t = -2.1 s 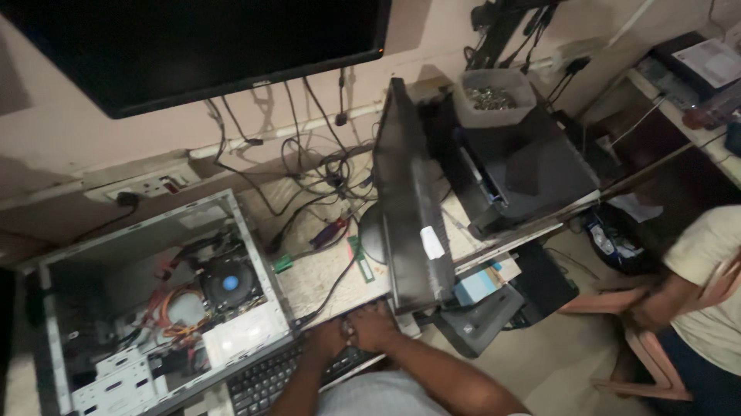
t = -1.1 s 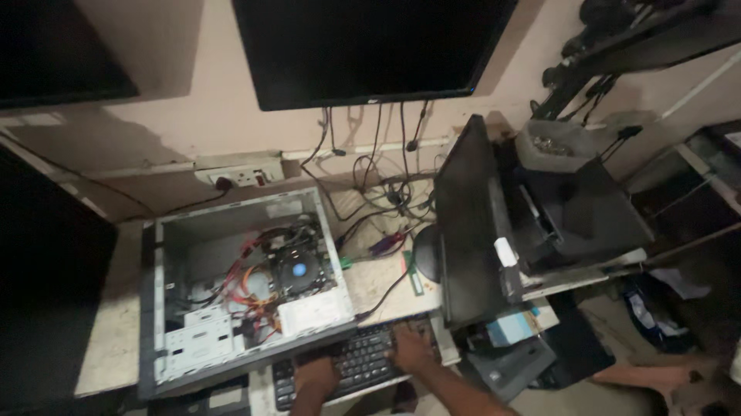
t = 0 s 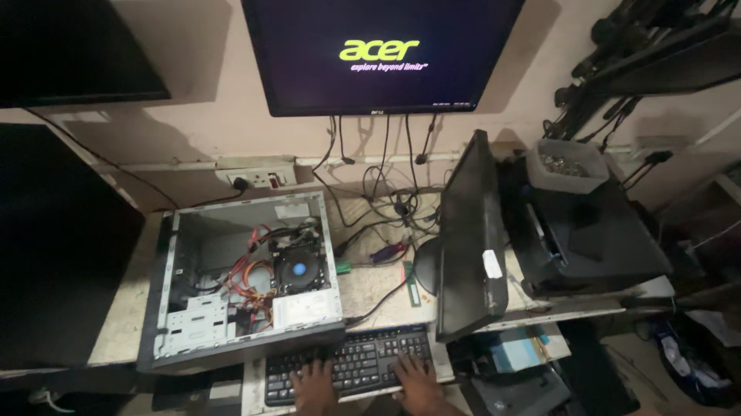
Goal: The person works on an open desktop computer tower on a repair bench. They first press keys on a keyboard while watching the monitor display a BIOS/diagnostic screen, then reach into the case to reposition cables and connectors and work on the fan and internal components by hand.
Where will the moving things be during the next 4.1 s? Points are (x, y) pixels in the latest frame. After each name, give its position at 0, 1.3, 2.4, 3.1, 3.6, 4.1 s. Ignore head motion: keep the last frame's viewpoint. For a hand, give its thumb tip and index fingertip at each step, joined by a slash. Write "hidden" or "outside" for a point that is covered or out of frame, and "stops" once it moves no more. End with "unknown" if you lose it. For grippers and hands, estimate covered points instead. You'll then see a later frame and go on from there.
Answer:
left hand: (335, 387)/(328, 357) (338, 405)/(330, 362) (311, 397)/(309, 363) outside/(285, 390) stops

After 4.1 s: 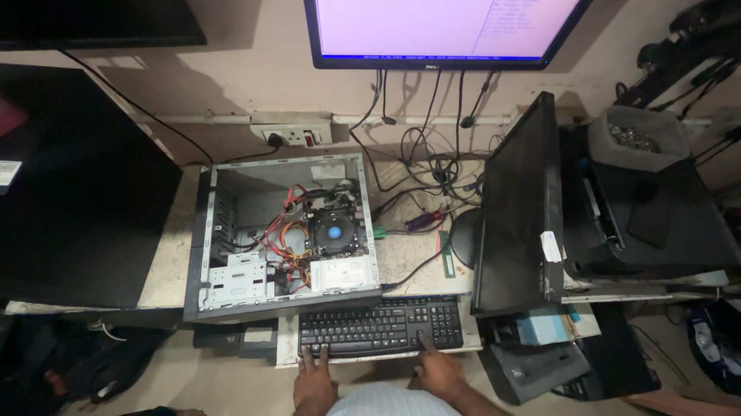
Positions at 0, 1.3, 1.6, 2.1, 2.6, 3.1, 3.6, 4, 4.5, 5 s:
left hand: (336, 385)/(322, 346) (367, 381)/(355, 339) (352, 394)/(351, 346) (357, 395)/(356, 346) (359, 391)/(357, 345) (357, 396)/(356, 347) (356, 393)/(358, 346) (357, 399)/(358, 348) (355, 390)/(356, 345) (354, 393)/(355, 345)

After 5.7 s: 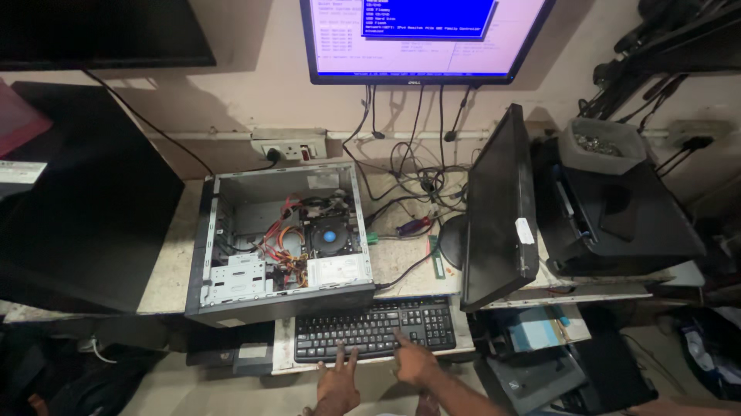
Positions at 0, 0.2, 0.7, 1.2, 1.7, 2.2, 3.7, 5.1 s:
right hand: (399, 370)/(400, 364) (404, 365)/(401, 355) (408, 376)/(409, 364) (410, 386)/(411, 372) (409, 381)/(412, 371) (406, 378)/(408, 368) (405, 377)/(403, 353) (400, 383)/(398, 357)

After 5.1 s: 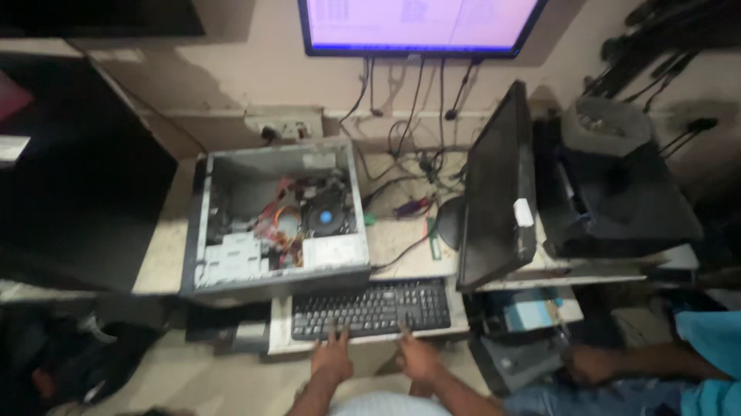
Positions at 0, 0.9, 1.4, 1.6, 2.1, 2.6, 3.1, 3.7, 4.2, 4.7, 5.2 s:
right hand: (394, 360)/(394, 336) (396, 358)/(393, 342) (371, 324)/(376, 316) (370, 319)/(376, 314) (371, 322)/(377, 315) (392, 346)/(394, 343) (373, 330)/(379, 325) (366, 320)/(377, 309) (397, 352)/(403, 351) (405, 355)/(416, 355) (406, 354)/(414, 350)

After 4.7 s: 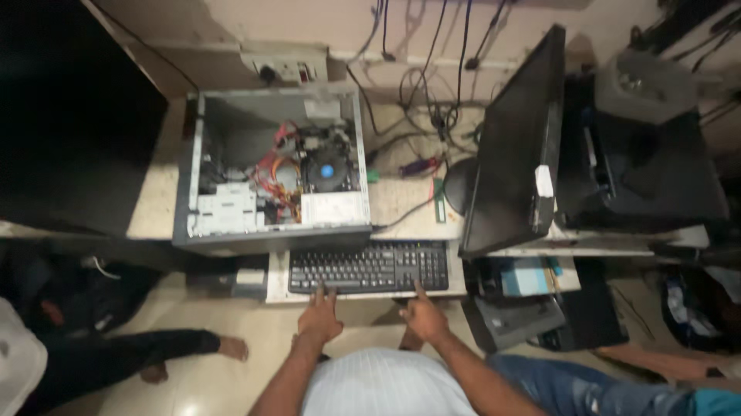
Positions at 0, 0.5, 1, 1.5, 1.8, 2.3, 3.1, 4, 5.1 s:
left hand: (340, 325)/(333, 286) (342, 322)/(332, 283) (342, 322)/(331, 283) (339, 326)/(333, 287) (340, 325)/(335, 285) (338, 319)/(336, 277) (342, 321)/(334, 279) (330, 313)/(322, 281) (336, 279)/(327, 253)
right hand: (400, 312)/(410, 313) (401, 312)/(409, 308) (395, 309)/(402, 305) (383, 301)/(388, 296) (377, 299)/(385, 292) (378, 295)/(382, 291) (379, 312)/(376, 305) (395, 310)/(395, 286) (394, 282)/(393, 264)

